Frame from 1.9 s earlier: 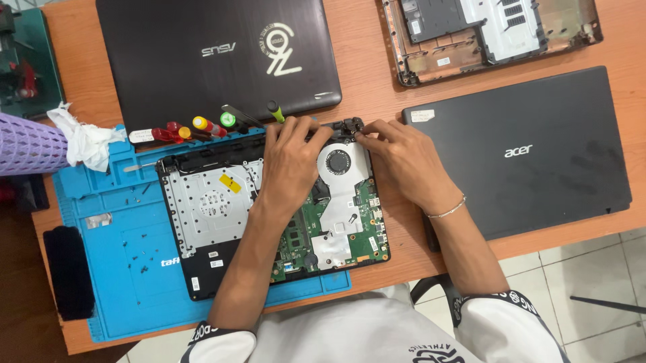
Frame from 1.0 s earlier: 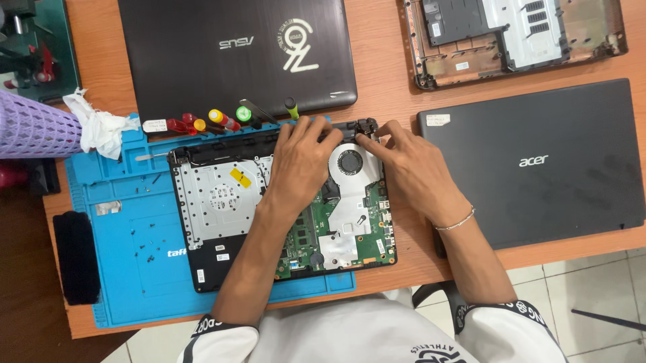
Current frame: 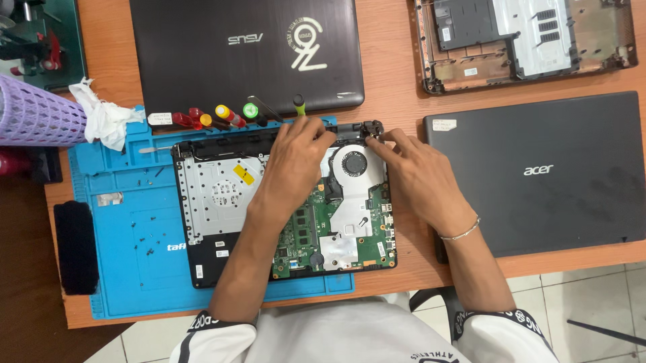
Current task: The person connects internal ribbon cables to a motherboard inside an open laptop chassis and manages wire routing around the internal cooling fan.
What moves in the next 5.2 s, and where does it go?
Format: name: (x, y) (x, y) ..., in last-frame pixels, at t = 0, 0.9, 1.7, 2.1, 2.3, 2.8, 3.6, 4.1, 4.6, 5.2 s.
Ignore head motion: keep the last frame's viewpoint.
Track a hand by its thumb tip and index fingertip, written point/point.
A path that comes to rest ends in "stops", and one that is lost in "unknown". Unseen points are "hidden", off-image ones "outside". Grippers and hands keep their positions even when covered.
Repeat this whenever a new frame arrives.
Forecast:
thin black cable: (348, 142) (338, 145) (330, 154) (329, 155) (328, 154) (329, 155) (323, 146) stops
left hand: (311, 153)/(332, 138) (313, 156)/(326, 147) (321, 174)/(325, 158) (314, 172)/(324, 159) (321, 177)/(321, 160) (316, 173)/(322, 163) (310, 158)/(316, 146) (314, 153)/(318, 141) (314, 155)/(319, 145) (315, 147)/(314, 145)
right hand: (400, 164)/(372, 140) (401, 162)/(375, 140) (401, 163)/(368, 138) (398, 164)/(366, 139) (397, 165)/(366, 140) (396, 164)/(364, 138) (394, 163)/(361, 139) (395, 165)/(362, 139) (393, 169)/(352, 138) (392, 172)/(352, 138)

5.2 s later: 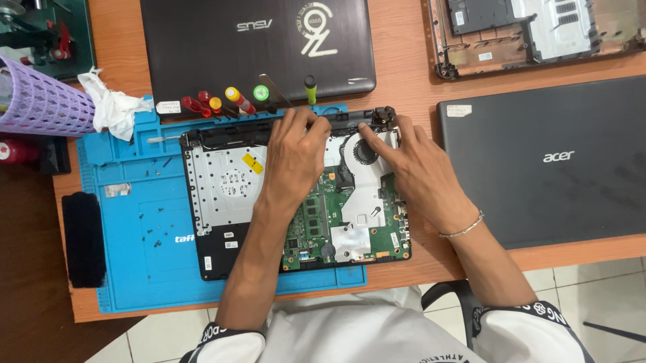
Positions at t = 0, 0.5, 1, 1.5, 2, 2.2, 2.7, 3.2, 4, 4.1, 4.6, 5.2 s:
left hand: (325, 134)/(325, 132) (313, 132)/(322, 125) (304, 142)/(323, 124) (318, 143)/(330, 128) (319, 151)/(328, 138) (317, 156)/(324, 138) (329, 155)/(334, 134) (326, 143)/(325, 138) (327, 154)/(331, 138) (317, 157)/(328, 135) (315, 160)/(325, 142) (326, 162)/(331, 134)
right hand: (404, 160)/(364, 125) (403, 161)/(363, 125) (404, 160)/(362, 124) (403, 161)/(363, 124) (402, 160)/(364, 122) (404, 161)/(364, 122) (404, 161)/(364, 123) (402, 161)/(363, 123) (403, 162)/(365, 124) (403, 162)/(365, 124) (405, 161)/(368, 125) (374, 161)/(342, 128)

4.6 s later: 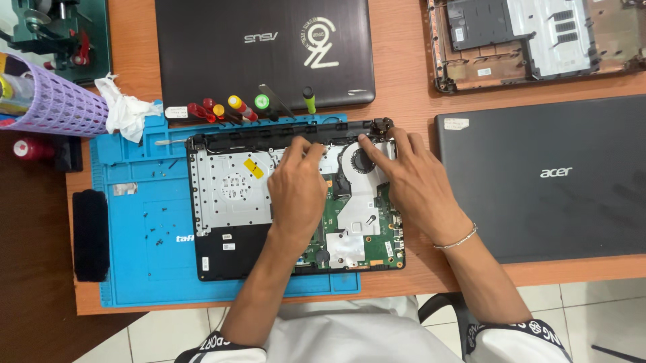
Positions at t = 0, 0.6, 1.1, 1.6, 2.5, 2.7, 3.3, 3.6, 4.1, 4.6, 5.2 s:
left hand: (312, 167)/(321, 150) (322, 170)/(327, 143) (318, 167)/(323, 156) (318, 171)/(326, 154) (319, 161)/(327, 151) (305, 165)/(322, 147) (307, 173)/(326, 149) (312, 171)/(325, 149) (317, 175)/(324, 159) (315, 154)/(317, 141) (319, 164)/(324, 148)
right hand: (399, 172)/(363, 136) (368, 170)/(338, 137) (363, 158)/(333, 134) (364, 159)/(333, 137) (366, 162)/(333, 139) (369, 164)/(331, 137) (370, 165)/(333, 138) (371, 163)/(333, 136) (372, 160)/(334, 136) (373, 162)/(335, 137) (367, 163)/(333, 138)

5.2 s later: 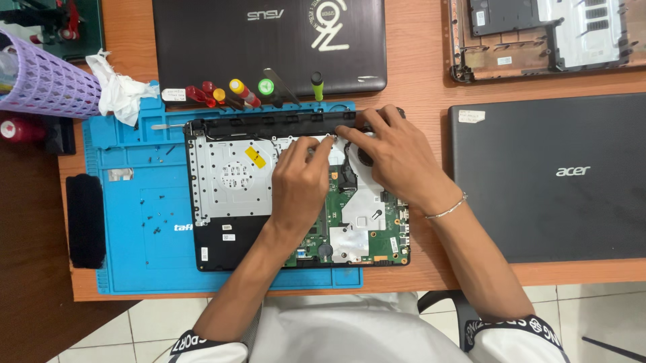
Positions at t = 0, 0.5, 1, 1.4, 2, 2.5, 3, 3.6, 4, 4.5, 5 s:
left hand: (324, 155)/(329, 138) (318, 160)/(326, 141) (315, 160)/(326, 143) (310, 159)/(329, 140) (313, 151)/(319, 135) (317, 152)/(323, 139) (314, 151)/(316, 144) (312, 161)/(320, 143) (316, 163)/(325, 144) (321, 157)/(326, 142) (319, 157)/(317, 155)
right hand: (374, 155)/(339, 128) (373, 155)/(337, 128) (369, 155)/(334, 131) (370, 157)/(335, 132) (371, 154)/(337, 133) (368, 152)/(334, 132) (370, 148)/(333, 128) (374, 143)/(339, 116) (375, 149)/(347, 112) (372, 146)/(351, 115) (380, 163)/(369, 149)

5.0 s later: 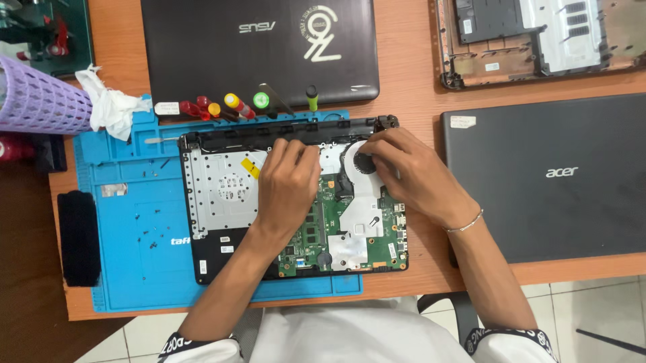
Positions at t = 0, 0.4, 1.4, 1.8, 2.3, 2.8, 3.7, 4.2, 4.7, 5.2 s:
thin black cable: (325, 144) (328, 149) (324, 145) (323, 146) (323, 147) (321, 147) (344, 142) (344, 143) (347, 141) (328, 145)
left hand: (314, 160)/(313, 158) (319, 163)/(315, 160) (320, 167)/(313, 163) (316, 167)/(313, 164) (315, 166)/(312, 161) (319, 164)/(315, 146) (333, 171)/(340, 143) (331, 173)/(338, 145) (337, 160)/(338, 151) (316, 155)/(317, 145)
right hand: (375, 164)/(365, 149) (383, 163)/(373, 148) (369, 182)/(346, 159) (360, 182)/(343, 160) (359, 178)/(343, 159) (366, 178)/(346, 154) (388, 175)/(359, 138) (391, 173)/(359, 139) (395, 175)/(367, 143) (393, 149)/(395, 136)

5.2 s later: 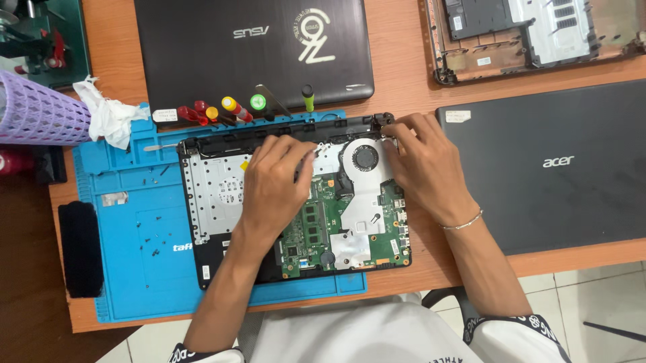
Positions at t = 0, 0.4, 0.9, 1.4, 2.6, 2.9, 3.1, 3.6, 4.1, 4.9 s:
thin black cable: (323, 145) (327, 144) (335, 144) (335, 143) (331, 144) (336, 160) (330, 151) (339, 142) (340, 143) (322, 148)
left hand: (311, 156)/(312, 147) (319, 157)/(320, 153) (328, 159)/(328, 155) (322, 142)/(324, 142) (320, 151)/(319, 150) (329, 186)/(328, 171) (324, 171)/(318, 154) (322, 163)/(333, 143) (320, 157)/(331, 140) (310, 166)/(312, 151)
right hand: (388, 147)/(388, 134) (374, 152)/(372, 135) (372, 157)/(366, 138) (373, 158)/(368, 138) (377, 158)/(371, 137) (376, 157)/(370, 139) (377, 158)/(368, 138) (387, 152)/(378, 137) (396, 157)/(376, 139) (392, 162)/(362, 135)

